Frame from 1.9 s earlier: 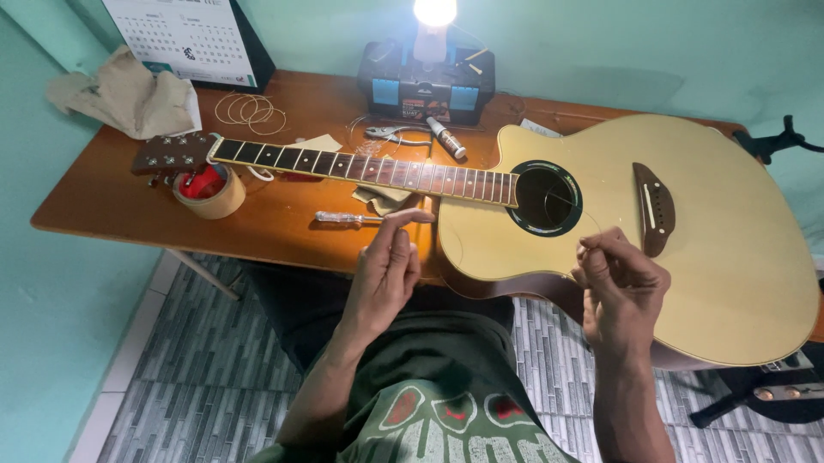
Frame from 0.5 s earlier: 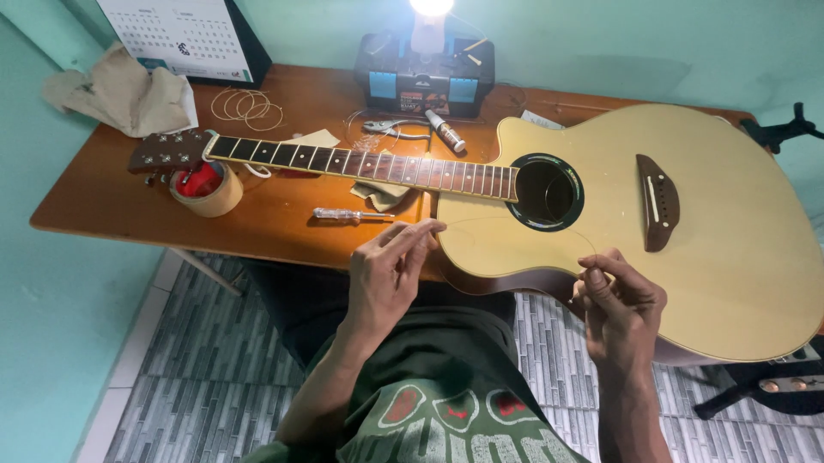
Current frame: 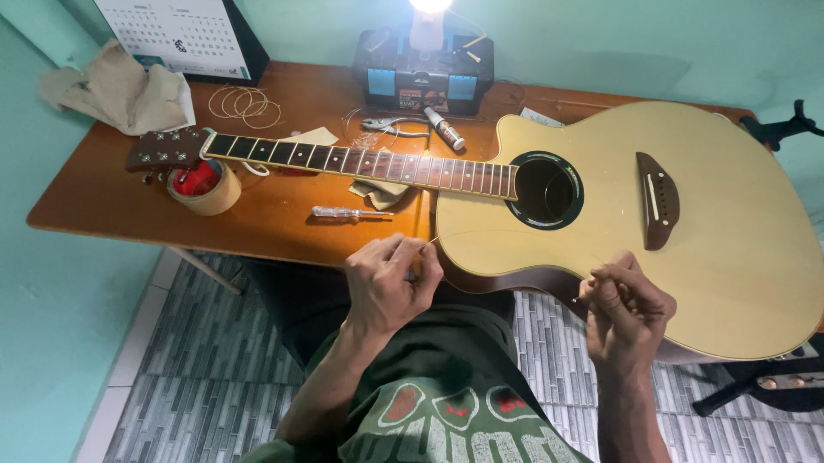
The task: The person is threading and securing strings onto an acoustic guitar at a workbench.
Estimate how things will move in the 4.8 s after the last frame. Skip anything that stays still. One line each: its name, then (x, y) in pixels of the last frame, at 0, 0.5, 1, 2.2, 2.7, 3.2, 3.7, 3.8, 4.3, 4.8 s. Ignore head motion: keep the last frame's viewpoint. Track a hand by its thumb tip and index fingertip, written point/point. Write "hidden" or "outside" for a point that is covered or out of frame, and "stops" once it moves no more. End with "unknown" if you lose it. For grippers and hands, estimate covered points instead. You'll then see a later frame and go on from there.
thin metal guitar string: (515, 219) (499, 238) (528, 238) (525, 230) (524, 217) (492, 277) (474, 304) (472, 307) (488, 253) (501, 247)
left hand: (431, 249)/(429, 261) (433, 244)/(403, 283) (470, 295)/(439, 291) (436, 274)/(456, 264) (435, 261)/(459, 235) (477, 329)/(511, 337) (486, 355)/(524, 373) (486, 355)/(526, 373) (456, 287)/(482, 295) (453, 283)/(465, 312)
right hand: (600, 273)/(597, 270) (572, 308)/(578, 302) (615, 269)/(613, 263) (619, 269)/(617, 260) (593, 267)/(590, 257) (545, 273)/(545, 265) (480, 300)/(463, 295) (478, 307)/(455, 303) (548, 264)/(540, 262) (588, 235)/(577, 227)

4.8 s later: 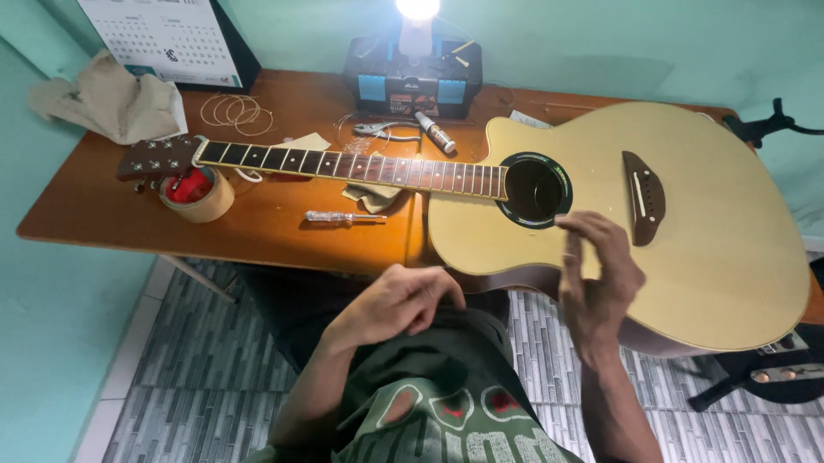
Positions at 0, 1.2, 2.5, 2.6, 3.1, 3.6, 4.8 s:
thin metal guitar string: (489, 244) (500, 235) (475, 253) (479, 250) (492, 230) (464, 238) (456, 257)
left hand: (443, 281)/(456, 310) (441, 285)/(460, 286) (458, 264)/(470, 298) (448, 261)/(475, 291) (435, 274)/(469, 268) (421, 257)/(445, 235) (434, 289)/(460, 234)
right hand: (574, 231)/(563, 223) (641, 246)/(633, 239) (571, 244)/(533, 257) (592, 239)/(551, 257) (590, 239)/(577, 286) (554, 257)/(544, 242) (520, 290)/(490, 274)

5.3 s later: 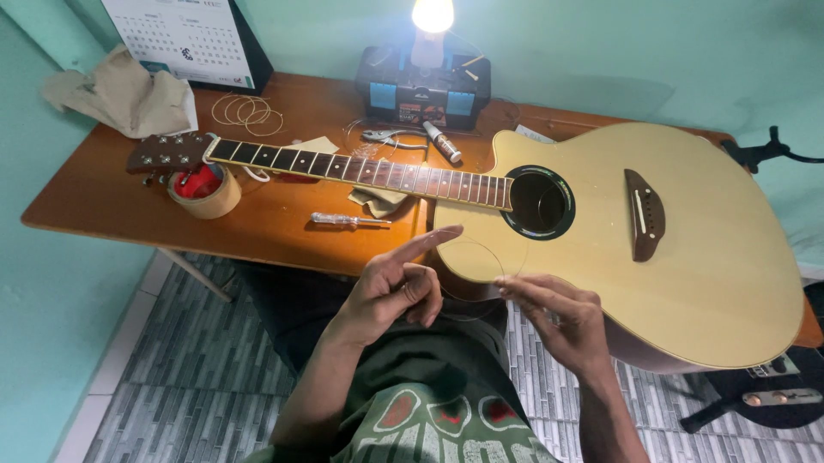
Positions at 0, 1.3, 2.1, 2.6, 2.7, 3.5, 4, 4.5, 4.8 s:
thin metal guitar string: (466, 268) (468, 270) (482, 266) (479, 277) (480, 280) (472, 280) (478, 293) (463, 295) (463, 294)
left hand: (432, 278)/(454, 230) (448, 291)/(476, 261) (456, 294)/(480, 256) (463, 296)/(484, 260) (462, 294)/(485, 264) (439, 274)/(458, 264) (474, 284)/(488, 269) (444, 254)/(452, 269) (453, 260)/(458, 272)
right hand: (508, 303)/(497, 283) (497, 301)/(484, 281) (556, 291)/(551, 278) (488, 289)/(487, 255) (482, 286)/(474, 269) (524, 300)/(517, 267) (482, 292)/(476, 304) (461, 282)/(480, 248) (471, 277)/(460, 277)

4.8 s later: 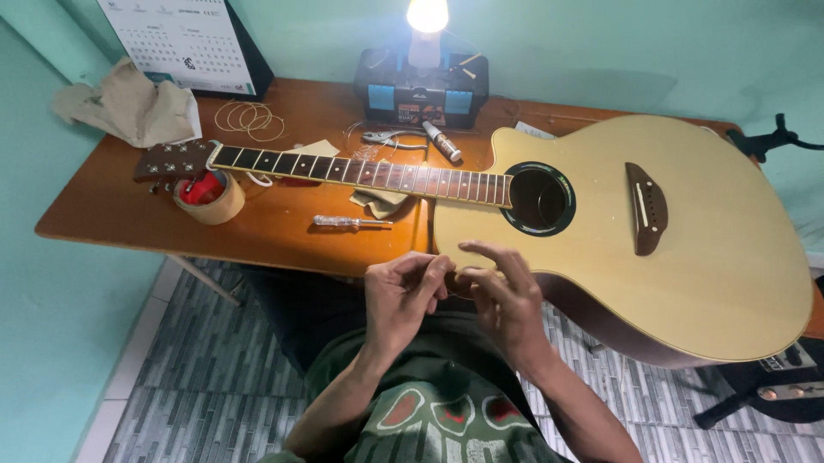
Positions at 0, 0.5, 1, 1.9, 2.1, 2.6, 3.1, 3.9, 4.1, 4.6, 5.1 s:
thin metal guitar string: (460, 293) (459, 291) (458, 313) (420, 295) (417, 294) (434, 285) (430, 285) (466, 286) (467, 288) (430, 276) (448, 276)
left hand: (448, 260)/(454, 272) (443, 260)/(456, 265) (453, 295)/(447, 285) (401, 246)/(410, 265) (395, 247)/(405, 260) (416, 254)/(420, 268) (406, 250)/(414, 261) (445, 281)/(444, 287) (448, 292)/(446, 296) (393, 245)/(397, 241) (414, 256)/(427, 248)
right hand: (468, 276)/(457, 276) (545, 245)/(463, 264) (495, 249)/(460, 309) (523, 301)/(509, 291) (570, 315)/(517, 299) (502, 270)/(511, 265) (556, 262)/(565, 234) (483, 273)/(478, 267) (479, 273)/(472, 271) (515, 282)/(514, 243) (497, 268)/(502, 256)

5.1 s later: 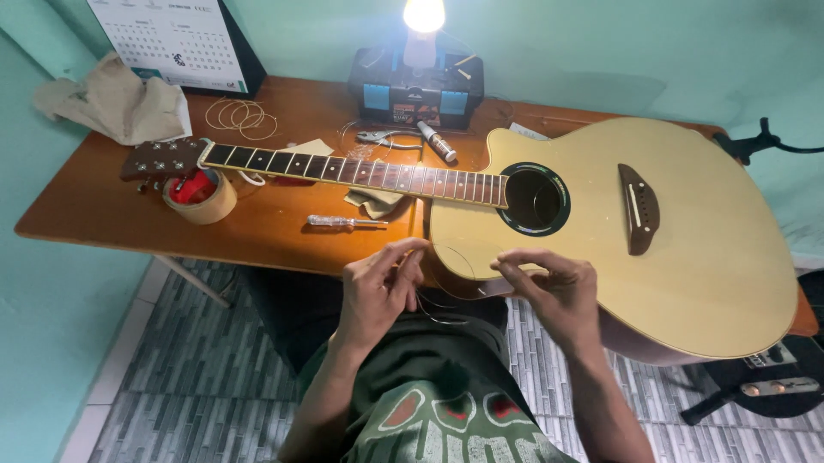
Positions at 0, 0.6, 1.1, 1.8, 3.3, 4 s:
thin metal guitar string: (448, 277) (478, 258) (453, 214) (471, 231) (494, 240) (499, 246)
left hand: (414, 257)/(428, 249) (479, 238)/(476, 240) (421, 193)/(435, 183) (458, 223)/(472, 212) (472, 232)/(486, 244) (498, 239)/(505, 227)
right hand: (497, 269)/(502, 257) (509, 244)/(509, 238) (510, 238)/(511, 199) (515, 221)/(504, 214) (557, 206)/(552, 193) (517, 233)/(496, 236)

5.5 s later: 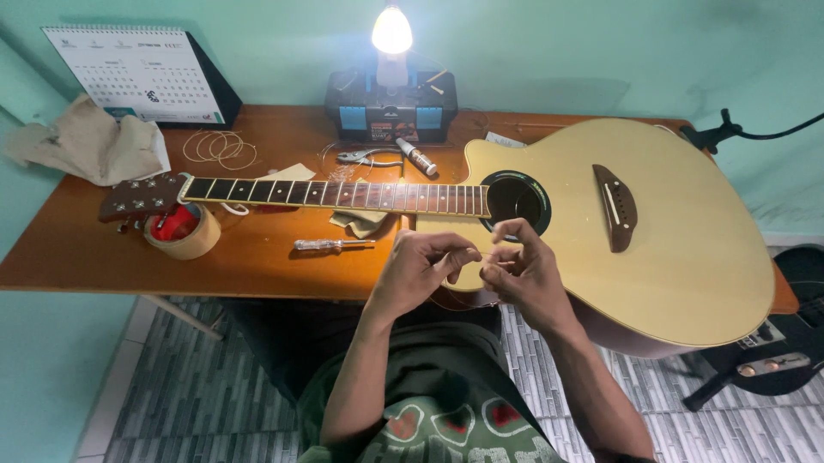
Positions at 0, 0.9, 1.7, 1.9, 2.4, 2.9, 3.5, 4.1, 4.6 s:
left hand: (477, 249)/(481, 261) (467, 238)/(474, 250) (464, 248)/(470, 259) (468, 254)/(471, 238) (455, 252)/(454, 254) (477, 259)/(481, 257) (450, 267)/(473, 265) (484, 263)/(486, 259) (468, 266)/(474, 261)
right hand: (478, 269)/(487, 240) (503, 246)/(494, 216) (552, 229)/(518, 209) (501, 242)/(486, 234) (495, 259)/(513, 266) (490, 246)/(515, 269) (481, 268)/(493, 260) (492, 256)/(489, 251) (478, 278)/(478, 263)

